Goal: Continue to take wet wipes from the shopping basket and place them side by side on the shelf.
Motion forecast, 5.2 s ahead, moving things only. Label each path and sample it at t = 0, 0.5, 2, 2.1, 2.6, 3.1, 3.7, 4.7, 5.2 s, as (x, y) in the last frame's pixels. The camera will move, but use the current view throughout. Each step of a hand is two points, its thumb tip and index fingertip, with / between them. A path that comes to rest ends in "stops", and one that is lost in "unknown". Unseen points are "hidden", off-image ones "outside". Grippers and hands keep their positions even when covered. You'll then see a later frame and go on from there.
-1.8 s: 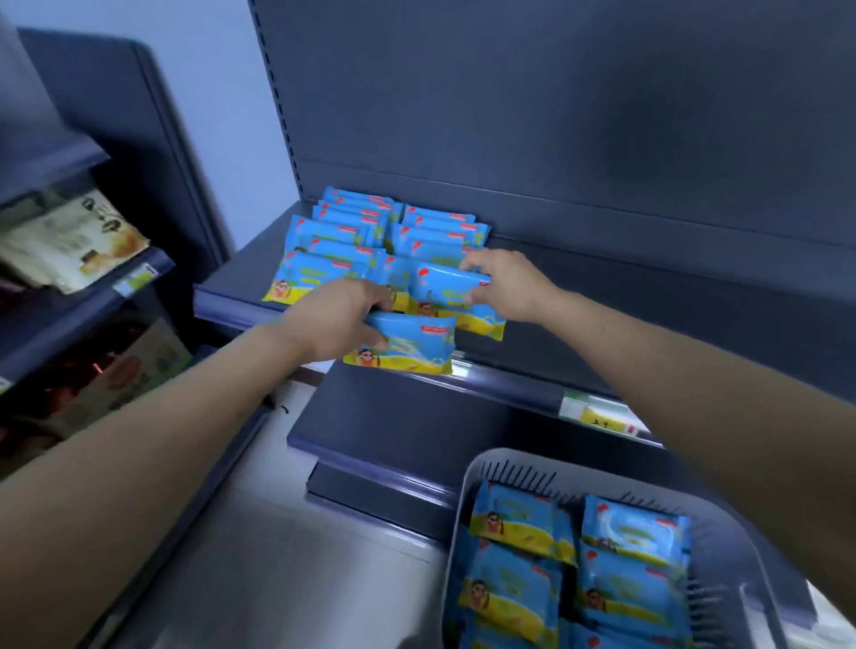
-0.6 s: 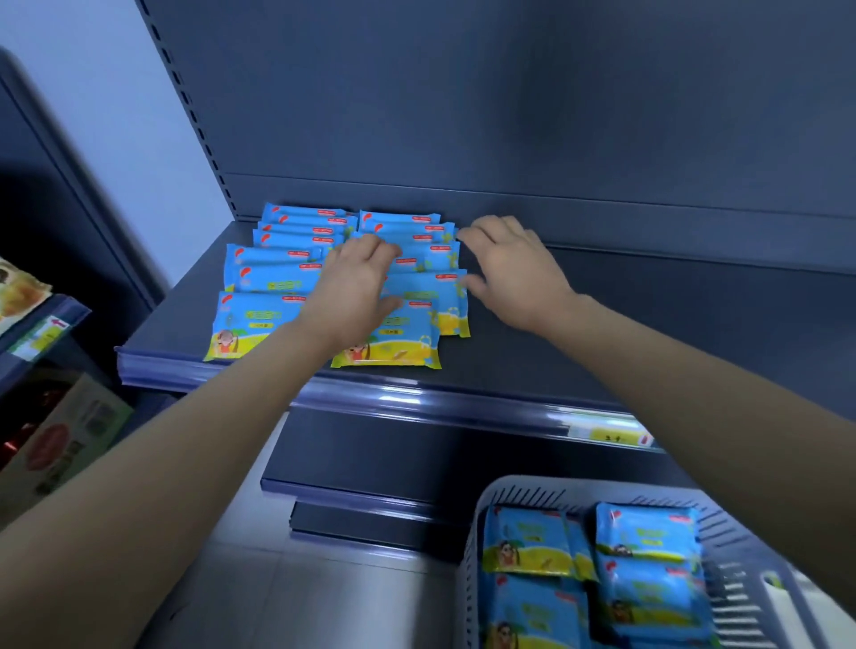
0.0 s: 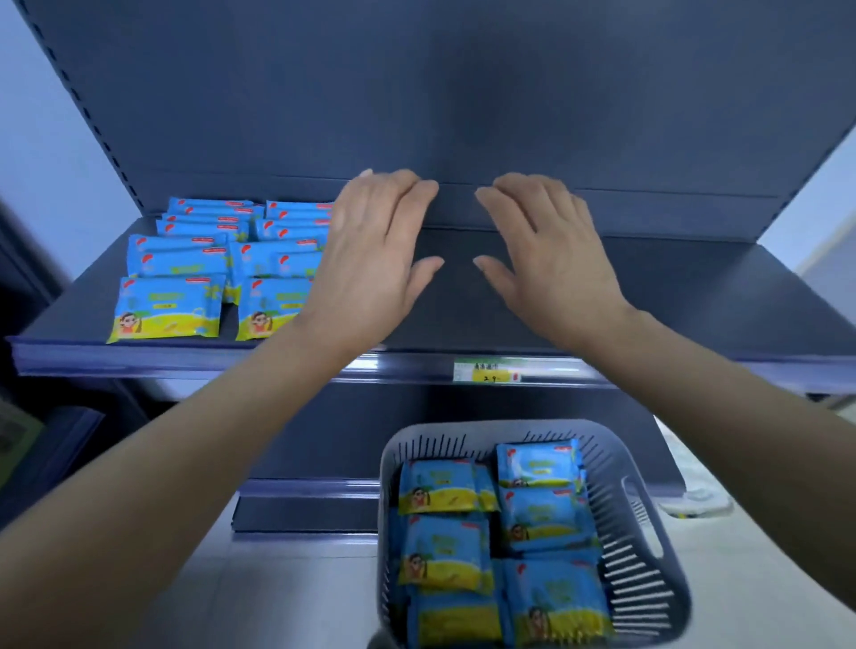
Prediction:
blue and yellow wet wipes pack: (539, 464) (539, 464) (504, 424) (485, 371) (433, 231) (418, 215) (448, 238) stops
blue and yellow wet wipes pack: (445, 553) (445, 553) (463, 539) (472, 496) (413, 285) (415, 254) (413, 237) stops
left hand: (433, 255)/(421, 186) (488, 481)/(490, 429) (469, 540)/(460, 499) (468, 493)/(461, 459) (412, 283)/(409, 265) (415, 245)/(419, 224) (420, 218)/(418, 189) (601, 255)/(615, 159) (494, 486)/(478, 432)
right hand: (490, 263)/(495, 201) (565, 464)/(552, 426) (536, 418)/(521, 402) (519, 368)/(507, 354) (438, 229)/(432, 215) (438, 197)/(429, 190) (454, 197)/(451, 170) (646, 260)/(668, 175) (574, 474)/(553, 438)

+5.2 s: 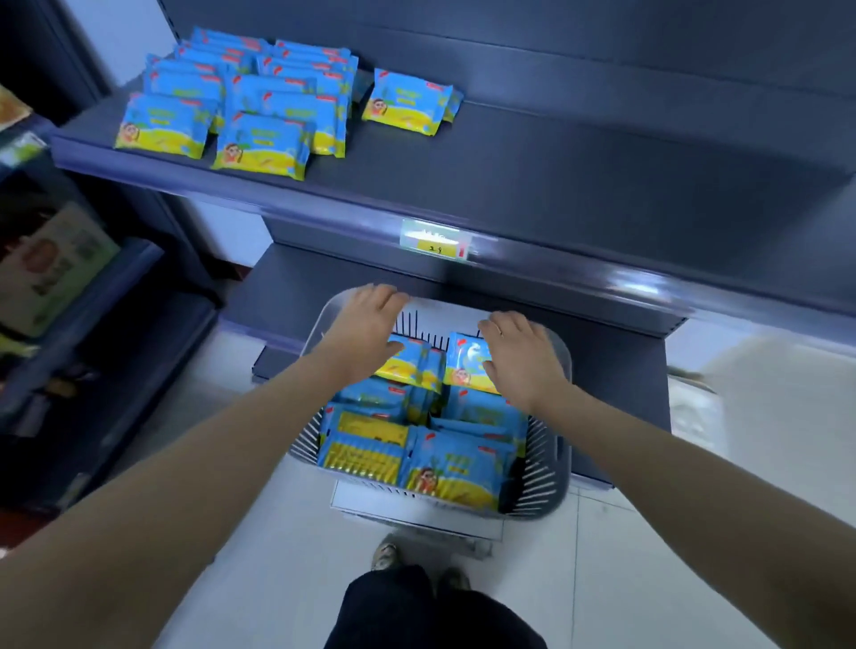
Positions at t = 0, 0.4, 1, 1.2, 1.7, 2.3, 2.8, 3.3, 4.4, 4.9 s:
blue and yellow wet wipes pack: (469, 363) (467, 363) (463, 358) (459, 291) (436, 102) (415, 96) (410, 104) stops
blue and yellow wet wipes pack: (401, 360) (394, 359) (384, 382) (377, 366) (382, 145) (395, 137) (397, 129) stops
left hand: (403, 341)/(404, 291) (387, 348)/(386, 320) (373, 385)/(385, 343) (373, 359)/(385, 335) (372, 149)/(364, 130) (381, 126)/(384, 98) (391, 103)/(392, 68) outside (370, 429)/(383, 390) (376, 400)/(385, 367)
right hand: (490, 356)/(482, 320) (492, 376)/(494, 339) (495, 348)/(478, 337) (492, 284)/(480, 274) (455, 110)/(466, 92) (430, 92)/(429, 73) (448, 63)/(444, 29) outside (446, 453)/(446, 423) (453, 464)/(456, 447)

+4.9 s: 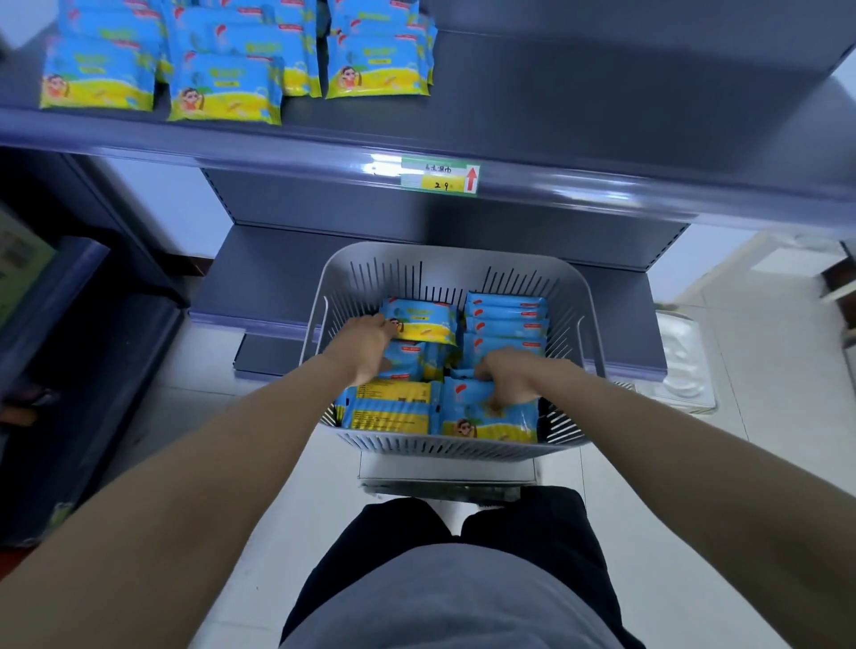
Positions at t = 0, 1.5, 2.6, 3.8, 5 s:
blue and yellow wet wipes pack: (488, 411) (475, 274) (386, 63) (382, 37) (382, 37)
blue and yellow wet wipes pack: (420, 321) (427, 327) (353, 101) (374, 68) (374, 68)
left hand: (396, 359)/(398, 325) (418, 333)/(383, 287) (315, 97)/(293, 60) outside (406, 397)/(412, 360)
right hand: (489, 409)/(488, 392) (481, 271)/(464, 254) (389, 65)/(380, 29) outside (502, 387)/(489, 372)

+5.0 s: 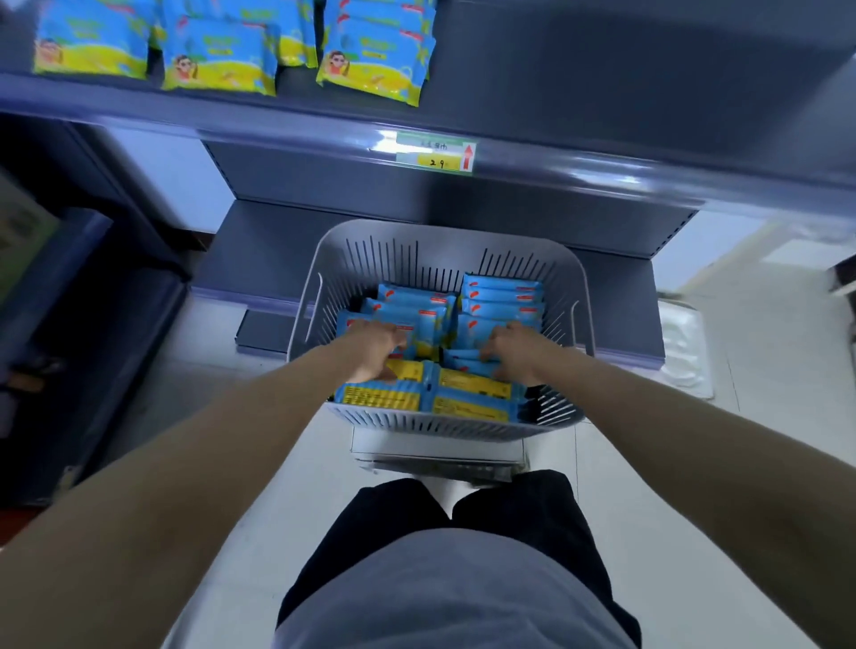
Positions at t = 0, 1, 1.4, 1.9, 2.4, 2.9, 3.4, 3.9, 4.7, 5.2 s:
blue and yellow wet wipes pack: (488, 336) (487, 268) (450, 60) (394, 54) (395, 37) stops
blue and yellow wet wipes pack: (374, 335) (392, 311) (365, 155) (291, 25) (337, 36) (347, 64) stops
blue and yellow wet wipes pack: hidden (493, 332) (493, 332) (493, 332) (493, 332) (493, 332) (493, 332) (493, 332) (478, 305) (521, 69)
blue and yellow wet wipes pack: hidden hidden (377, 330) (377, 330) (377, 330) (377, 330) (377, 330) (377, 330) (387, 335) (445, 196)
left hand: (398, 376)/(405, 340) (380, 309)/(380, 292) (350, 162)/(339, 138) (278, 31)/(274, 11) (331, 32)/(331, 2) outside outside (394, 308)/(401, 270) (367, 335)/(379, 311) (428, 194)/(419, 182)
right hand: (493, 370)/(481, 355) (492, 249)/(486, 236) (460, 19)/(441, 23) (397, 24)/outside (426, 10)/outside outside outside (485, 315)/(477, 282) (481, 294)/(470, 270) (549, 48)/(513, 26)

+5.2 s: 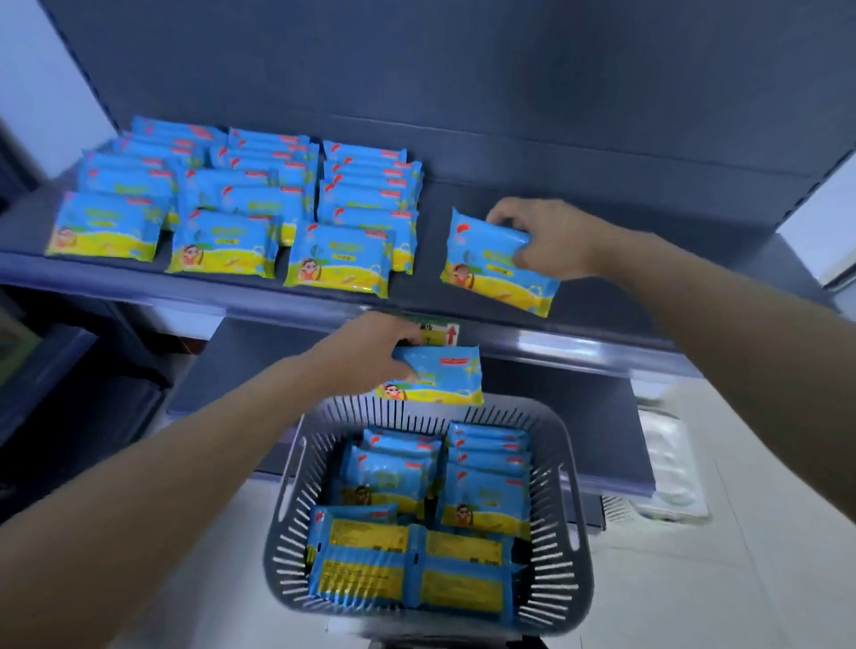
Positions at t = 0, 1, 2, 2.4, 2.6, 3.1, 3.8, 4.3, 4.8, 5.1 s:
blue and yellow wet wipes pack: (499, 264) (510, 185) (510, 185) (510, 185) (510, 185) (510, 185) (510, 185) (510, 185) (510, 185) hidden
blue and yellow wet wipes pack: (432, 376) (469, 191) (473, 180) stops
blue and yellow wet wipes pack: (484, 502) (484, 502) (484, 502) (484, 502) (484, 502) (484, 502) (484, 465) (503, 327) (496, 227) (479, 197)
blue and yellow wet wipes pack: (383, 480) (383, 480) (383, 480) (383, 480) (383, 480) (383, 480) (396, 473) (432, 418) (472, 258) (483, 232)
left hand: (416, 371)/(407, 359) (465, 183)/(461, 164) (501, 87)/(500, 4) (486, 201)/(479, 105) (458, 374)/(454, 317) (387, 469)/(386, 426) (371, 469)/(376, 438) (407, 404)/(407, 390) (437, 254)/(431, 236) (453, 227)/(451, 208)
right hand: (523, 254)/(491, 232) (504, 142)/(491, 133) (554, 113)/(573, 33) (557, 226)/(581, 143) (521, 377)/(528, 322) (493, 485)/(486, 446) (492, 505)/(487, 487) (528, 323)/(517, 299) (503, 221)/(500, 198) (489, 191)/(488, 175)

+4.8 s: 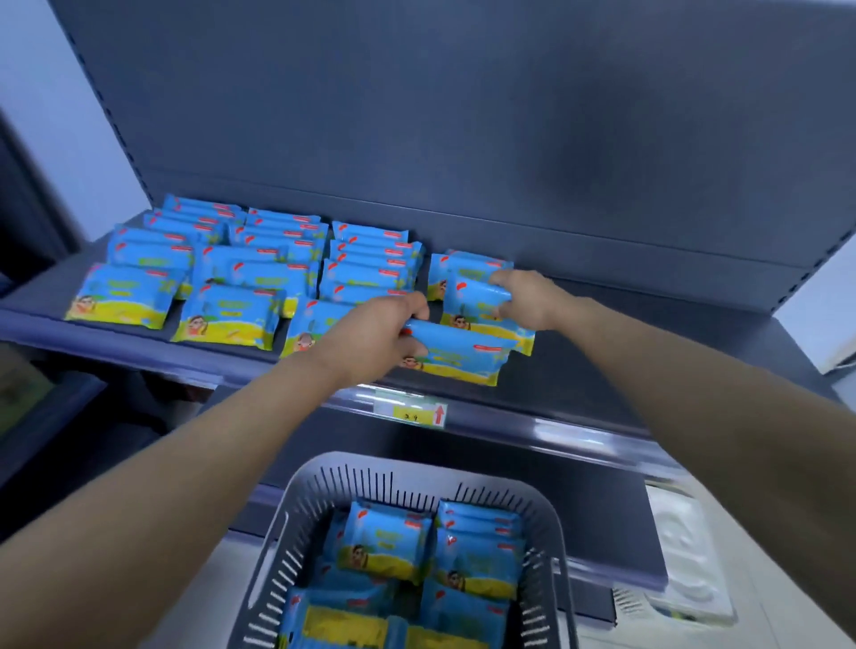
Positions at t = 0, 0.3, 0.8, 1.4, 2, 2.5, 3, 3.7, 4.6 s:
blue and yellow wet wipes pack: (486, 314) (471, 284) (475, 273) stops
blue and yellow wet wipes pack: (455, 353) (469, 324) (467, 300) (460, 300) stops
blue and yellow wet wipes pack: (475, 563) (475, 563) (475, 563) (475, 563) (475, 563) (475, 563) (463, 554) (489, 484) (471, 312)
blue and yellow wet wipes pack: (384, 541) (384, 541) (384, 541) (384, 541) (384, 541) (384, 541) (392, 539) (403, 532) (431, 350)
left hand: (421, 347)/(415, 331) (442, 318)/(440, 301) (450, 292)/(446, 261) (448, 239)/(447, 194) (466, 311)/(453, 225) (381, 533)/(386, 480) (373, 542)/(379, 494) (383, 517)/(390, 502) (405, 346)/(401, 326)
right hand: (492, 311)/(490, 288) (481, 279)/(481, 264) (515, 251)/(510, 242) (509, 216)/(519, 174) (522, 318)/(536, 251) (474, 548)/(468, 502) (478, 565)/(471, 520) (499, 474)/(483, 455) (463, 309)/(452, 270)

